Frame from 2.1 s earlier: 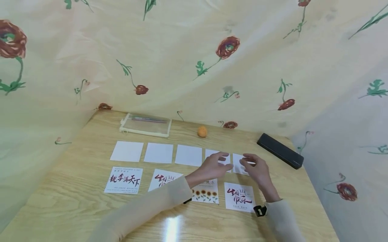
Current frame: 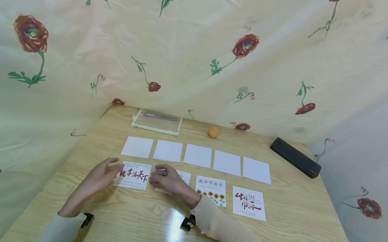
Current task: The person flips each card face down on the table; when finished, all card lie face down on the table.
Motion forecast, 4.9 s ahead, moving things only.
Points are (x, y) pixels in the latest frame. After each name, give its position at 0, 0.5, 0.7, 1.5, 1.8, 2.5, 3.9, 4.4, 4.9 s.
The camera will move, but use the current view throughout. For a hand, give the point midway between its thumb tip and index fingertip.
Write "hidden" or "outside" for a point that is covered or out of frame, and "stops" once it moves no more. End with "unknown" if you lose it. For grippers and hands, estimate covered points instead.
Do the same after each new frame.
white card with red 桃李满天下 calligraphy: (134, 175) (135, 176) (135, 175) (137, 174) (139, 173) (142, 168) (139, 174) stops
left hand: (127, 161) (128, 163) (129, 164) (138, 169) (146, 172) (145, 167) (134, 169) (149, 167) (169, 174)
right hand: (159, 172) (159, 172) (158, 173) (157, 171) (156, 171) (152, 169) (163, 171) (188, 167) (202, 174)

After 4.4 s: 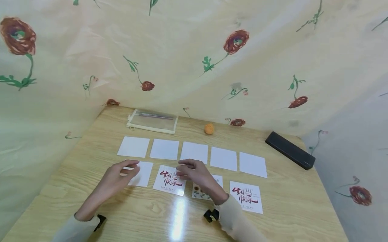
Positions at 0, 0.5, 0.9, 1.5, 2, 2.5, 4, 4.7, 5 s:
white birthday card with red calligraphy: (170, 180) (170, 180) (171, 180) (172, 181) (172, 180) (174, 176) (174, 173) (172, 177) (171, 177)
left hand: (146, 166) (166, 172) (168, 174) (169, 175) (175, 179) (182, 177) (167, 176) (167, 178) (170, 175)
right hand: (185, 165) (198, 171) (198, 172) (197, 172) (194, 172) (185, 170) (195, 171) (195, 172) (200, 171)

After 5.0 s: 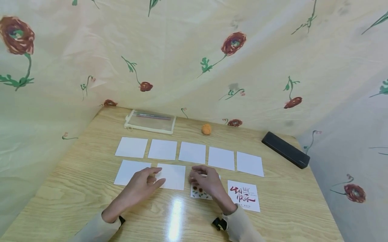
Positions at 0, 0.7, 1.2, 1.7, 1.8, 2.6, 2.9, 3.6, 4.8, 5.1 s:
left hand: (169, 175) (194, 181) (202, 183) (204, 183) (204, 183) (206, 184) (209, 182) (210, 173) (202, 176) (202, 176)
right hand: (198, 171) (225, 175) (229, 178) (229, 178) (229, 178) (230, 177) (226, 176) (213, 178) (227, 177) (227, 177)

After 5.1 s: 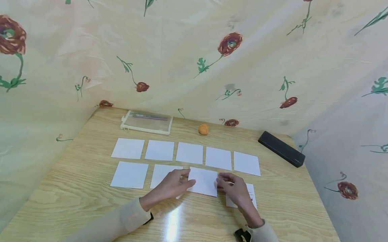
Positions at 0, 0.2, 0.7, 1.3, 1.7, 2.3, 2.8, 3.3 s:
white birthday card with red calligraphy: (241, 196) (241, 196) (241, 196) (241, 195) (241, 195) (240, 194) (241, 191) (236, 188)
left hand: (199, 176) (200, 176) (220, 180) (239, 192) (240, 191) (240, 192) (243, 189) (244, 182)
right hand: (224, 177) (227, 177) (245, 177) (264, 185) (263, 185) (265, 185) (261, 182) (245, 185)

